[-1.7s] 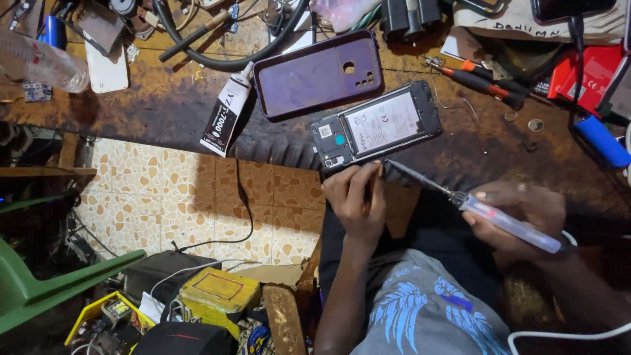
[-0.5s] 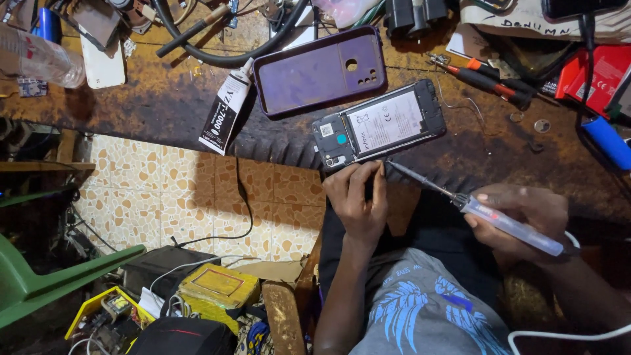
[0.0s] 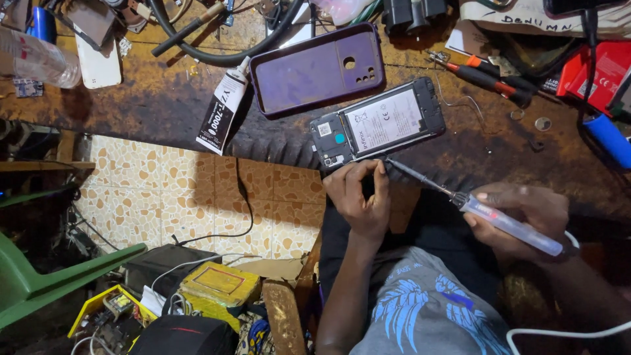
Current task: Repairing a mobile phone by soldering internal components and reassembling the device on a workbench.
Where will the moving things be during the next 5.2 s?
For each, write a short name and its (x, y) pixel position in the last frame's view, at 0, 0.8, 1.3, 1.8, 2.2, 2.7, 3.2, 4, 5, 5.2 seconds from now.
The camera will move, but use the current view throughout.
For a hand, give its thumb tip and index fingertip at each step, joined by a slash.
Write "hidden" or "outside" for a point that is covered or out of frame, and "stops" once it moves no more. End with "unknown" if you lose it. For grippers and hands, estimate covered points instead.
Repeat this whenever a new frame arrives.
left hand: (379, 164)/(376, 165) (379, 163)/(376, 164) (379, 163)/(375, 162) (381, 162)/(377, 161) (380, 163)/(377, 162) (379, 162)/(376, 162) (379, 162)/(376, 162) (379, 162)/(375, 162) (381, 164)/(374, 160) (382, 173)/(364, 170)
right hand: (467, 217)/(480, 202) (464, 214)/(480, 199) (466, 220)/(481, 199) (464, 217)/(481, 198) (464, 218)/(481, 201) (465, 218)/(482, 202) (464, 219)/(481, 200) (464, 221)/(481, 202) (476, 212)/(494, 195) (479, 212)/(497, 198)

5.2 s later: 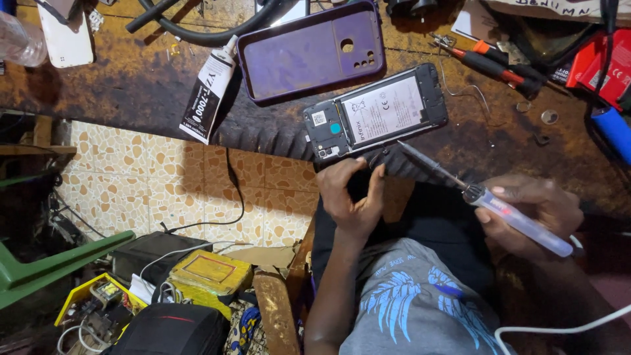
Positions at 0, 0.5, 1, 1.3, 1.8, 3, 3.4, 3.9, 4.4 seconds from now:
black smartphone with back cover removed: (376, 112) (376, 112) (373, 114) (373, 112) (376, 105) (387, 102) (389, 101) (383, 105) (384, 105)
soldering iron with translucent handle: (483, 198) (484, 185) (456, 151) (442, 141) (447, 134) (474, 109) (476, 110) (431, 109) (439, 104)
left hand: (380, 166)/(361, 164) (374, 164)/(369, 159) (361, 155)/(338, 123) (362, 147)/(350, 123) (367, 149)/(352, 112) (366, 143)/(342, 101) (366, 142)/(340, 102) (366, 144)/(339, 104) (368, 148)/(342, 106)
right hand: (479, 208)/(498, 195) (494, 230)/(471, 196) (431, 191)/(434, 183) (400, 173)/(422, 169) (405, 166)/(426, 165) (411, 148)/(445, 146) (416, 149)/(448, 146) (384, 141)/(405, 148) (388, 142)/(413, 139)

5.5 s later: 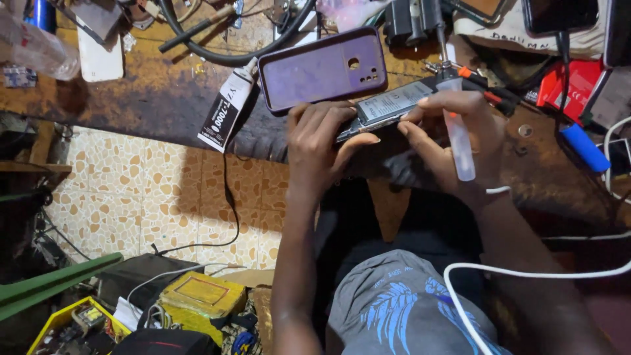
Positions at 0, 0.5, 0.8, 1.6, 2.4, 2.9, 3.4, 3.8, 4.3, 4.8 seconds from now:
black smartphone with back cover removed: (389, 107) (382, 87) (377, 85) (386, 79) (405, 73) (405, 75) (417, 68) (407, 75) (404, 88) (405, 83)
soldering iron with translucent handle: (448, 83) (434, 60) (430, 55) (465, 42) (452, 42) (471, 52) (476, 63) (465, 69) (454, 94) (505, 114)
purple phone case: (322, 71) (322, 71) (322, 71) (322, 71) (322, 71) (322, 71) (331, 58) (328, 53) stops
left hand: (379, 141)/(356, 114) (360, 102)/(367, 99) (377, 115)/(365, 97) (386, 100)/(374, 92) (395, 78)/(387, 89) (387, 101)/(386, 102) (396, 85)/(389, 90) (390, 98)/(387, 99) (388, 112)/(387, 116) (384, 110)/(382, 112)
right hand: (399, 121)/(421, 101) (387, 100)/(408, 83) (388, 95)/(407, 76) (419, 87)/(438, 74) (421, 78)/(419, 79) (432, 88)/(440, 79) (453, 101)/(462, 79) (450, 101)/(448, 91) (444, 123)/(437, 109) (501, 145)/(501, 106)

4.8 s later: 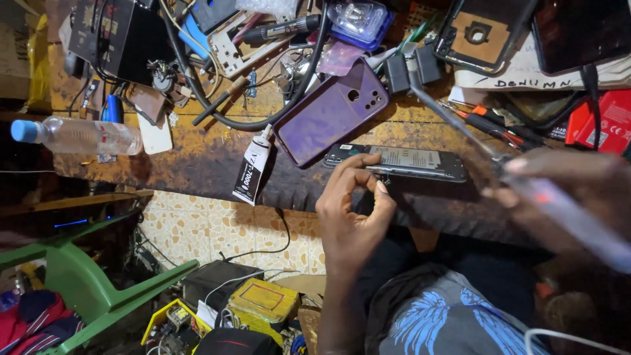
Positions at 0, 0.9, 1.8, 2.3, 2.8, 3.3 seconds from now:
soldering iron with translucent handle: (515, 175) (480, 188) (470, 192) (468, 193) (468, 193) (476, 197)
right hand: (511, 207)/(510, 166) (495, 212)/(469, 172) (480, 214)/(458, 178) (478, 215)/(454, 179) (480, 212)/(454, 174) (490, 220)/(465, 177)

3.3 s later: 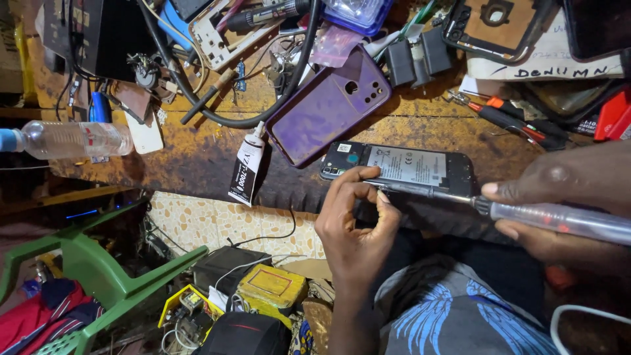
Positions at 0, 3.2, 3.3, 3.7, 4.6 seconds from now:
black smartphone with back cover removed: (396, 168) (418, 171) (413, 173) (399, 178) (412, 197)
left hand: (378, 200)/(376, 205) (385, 166)/(367, 151) (380, 170)/(361, 153) (371, 181)/(353, 161) (425, 205)/(424, 187)
right hand: (510, 236)/(481, 187) outside outside (424, 180)/(426, 136) (471, 205)/(488, 182)

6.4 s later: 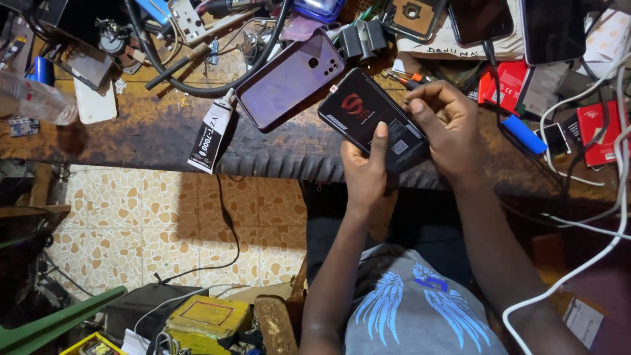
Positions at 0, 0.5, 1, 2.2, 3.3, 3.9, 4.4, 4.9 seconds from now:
black smartphone with back cover removed: (373, 120) (371, 121) (370, 122) (363, 124) stops
left hand: (385, 129)/(381, 117) (382, 130)/(377, 120) (383, 132)/(377, 118) (379, 131)/(382, 138) (376, 139)/(376, 131) (376, 132)/(382, 127) stops
right hand: (412, 98)/(408, 96) (405, 102)/(408, 99) (404, 103)/(408, 100) (400, 105)/(403, 103) (400, 109)/(402, 107) stops

